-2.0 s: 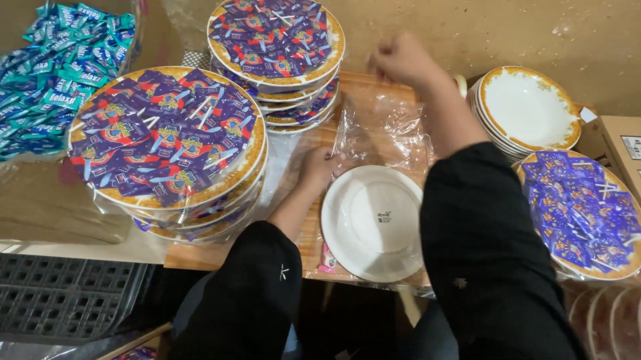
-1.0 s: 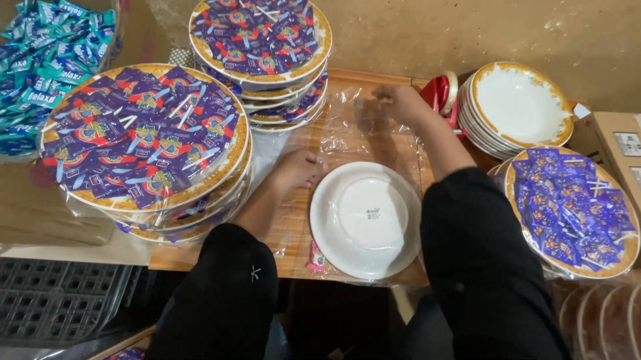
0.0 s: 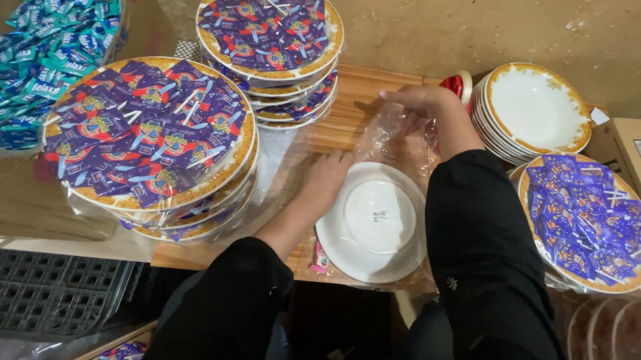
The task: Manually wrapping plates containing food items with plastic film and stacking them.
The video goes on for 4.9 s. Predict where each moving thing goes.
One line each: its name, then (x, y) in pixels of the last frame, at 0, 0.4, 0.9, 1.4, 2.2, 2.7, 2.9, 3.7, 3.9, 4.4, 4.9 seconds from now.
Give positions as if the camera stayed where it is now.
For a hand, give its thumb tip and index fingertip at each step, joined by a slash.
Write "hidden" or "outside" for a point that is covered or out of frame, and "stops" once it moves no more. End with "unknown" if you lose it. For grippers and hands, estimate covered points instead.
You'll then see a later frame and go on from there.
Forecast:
clear plastic wrapping film: (386, 160) (387, 161) (387, 161) (384, 171) (397, 183) (386, 186) (386, 184) (384, 189) (382, 189) (380, 186) (376, 180)
left hand: (342, 174)/(345, 166) (351, 181)/(357, 172) (362, 174)/(352, 171) (349, 174)/(360, 173) (399, 164)/(399, 165) (390, 133)/(388, 138) (390, 133)/(382, 134) (387, 137)/(399, 125) (384, 147)/(383, 133) (374, 149)/(379, 134) (372, 144)/(377, 136)
right hand: (373, 93)/(396, 97) (387, 106)/(393, 85) (381, 109)/(385, 95) (384, 149)/(381, 140) (425, 172)/(428, 160) (408, 177)/(404, 159) (408, 174)/(398, 161) (387, 162)/(377, 147) (385, 164)/(377, 151) (384, 147)/(381, 137) (394, 109)/(399, 97)

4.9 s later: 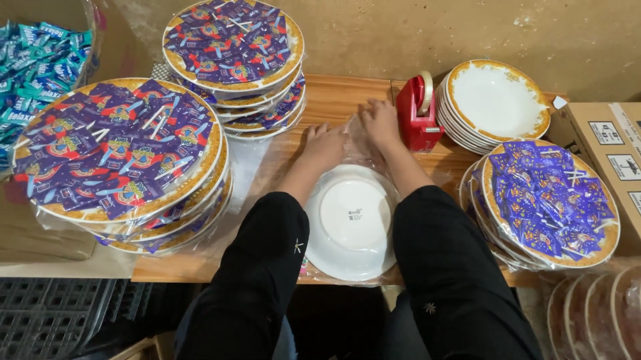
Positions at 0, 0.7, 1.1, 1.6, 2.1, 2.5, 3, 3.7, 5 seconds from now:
left hand: (345, 148)/(349, 139) (332, 149)/(330, 148) (348, 159)/(347, 159) (339, 143)/(336, 142) (348, 139)/(346, 130) (347, 137)/(349, 127) (344, 138)/(352, 136) (342, 136)/(355, 122) (349, 143)/(352, 133)
right hand: (364, 113)/(368, 101) (354, 152)/(350, 132) (352, 153)/(351, 129) (356, 142)/(349, 139) (364, 138)/(363, 133) (370, 139)/(369, 130) (368, 141)/(365, 131) (360, 147)/(357, 139) (361, 146)/(357, 132)

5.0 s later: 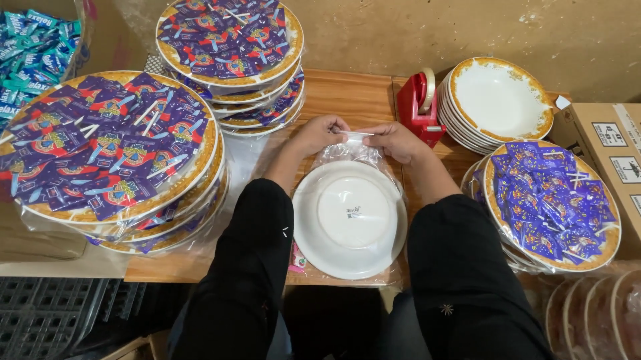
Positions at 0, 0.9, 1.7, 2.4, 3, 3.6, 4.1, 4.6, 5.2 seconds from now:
clear plastic wrapping film: (351, 190) (349, 196) (350, 196) (350, 204) (350, 204) (351, 203) (351, 209) stops
left hand: (346, 140)/(350, 129) (348, 153)/(350, 135) (345, 149)/(345, 142) (338, 158)/(341, 152) (329, 157)/(332, 164) (339, 153)/(342, 150) (342, 154)/(344, 159) (340, 165)/(343, 165) (353, 156)/(353, 160)
right hand: (359, 143)/(354, 129) (356, 148)/(353, 142) (358, 151)/(353, 144) (361, 155)/(359, 150) (361, 158)/(359, 155) (361, 158)/(360, 150) (363, 169)/(364, 162) (365, 171)/(369, 161) (368, 172)/(373, 162)

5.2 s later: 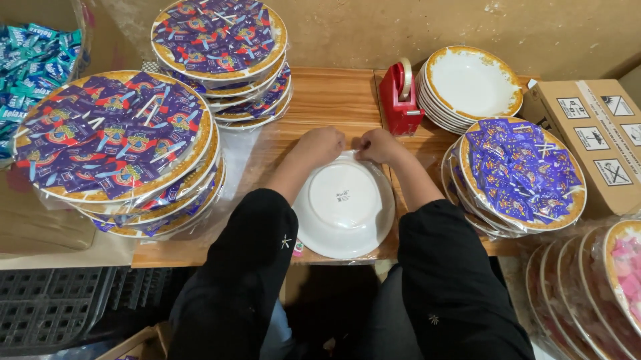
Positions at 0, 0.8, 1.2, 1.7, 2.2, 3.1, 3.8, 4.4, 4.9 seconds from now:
left hand: (340, 144)/(341, 148) (337, 150)/(342, 148) (339, 150)/(343, 150) (344, 158)/(340, 166) (345, 167)/(343, 158) (343, 166)/(341, 160) stops
right hand: (356, 160)/(360, 151) (350, 152)/(350, 152) (337, 189)/(351, 156) (337, 187)/(349, 158) (403, 111)/(403, 113) (414, 104)/(422, 106) (412, 119)/(414, 131) (357, 138)/(360, 145) (351, 153)/(358, 155)

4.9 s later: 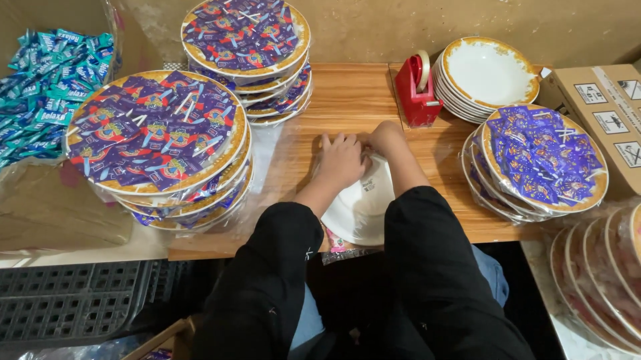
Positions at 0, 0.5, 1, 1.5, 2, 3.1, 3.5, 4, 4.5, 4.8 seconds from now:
left hand: (367, 158)/(358, 151) (367, 160)/(357, 155) (368, 160)/(359, 153) (369, 160)/(360, 153) (346, 137)/(341, 129) (328, 144)/(331, 144) (326, 140)/(328, 143) (343, 144)/(335, 144) (339, 148)/(342, 147) (341, 148)/(345, 153)
right hand: (369, 144)/(376, 147) (377, 147)/(382, 145) (377, 149)/(382, 154) (371, 149)/(384, 156) (396, 137)/(378, 132) (357, 149)/(351, 147) stops

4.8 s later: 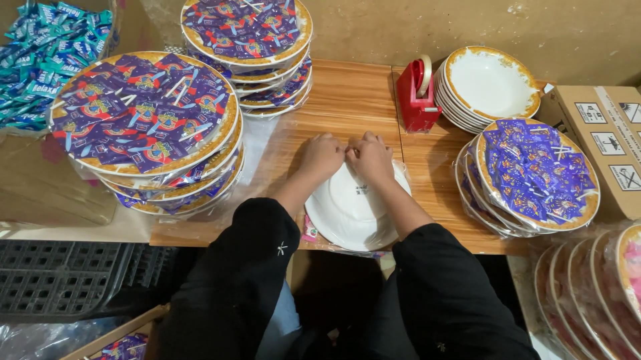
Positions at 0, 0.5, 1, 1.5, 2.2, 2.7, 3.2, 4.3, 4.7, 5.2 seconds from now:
white upside-down plate: (357, 200) (358, 199) (358, 200) (362, 203) (373, 213) stops
clear plastic wrapping film: (357, 201) (358, 200) (358, 201) (361, 205) (371, 216) stops
left hand: (338, 149)/(341, 155) (324, 151)/(328, 144) (339, 161)/(342, 153) (344, 166)/(345, 160) (357, 176)/(356, 167) (358, 176)/(357, 168) (358, 177)/(357, 168) (359, 176)/(352, 175) stops
right hand: (351, 153)/(348, 154) (351, 150)/(347, 153) (352, 151)/(347, 155) (388, 125)/(384, 122) (430, 100)/(438, 104) (432, 114)/(432, 124) (423, 127)/(432, 131) (361, 163)/(364, 158) (363, 159)/(367, 158) (367, 164)/(367, 162)

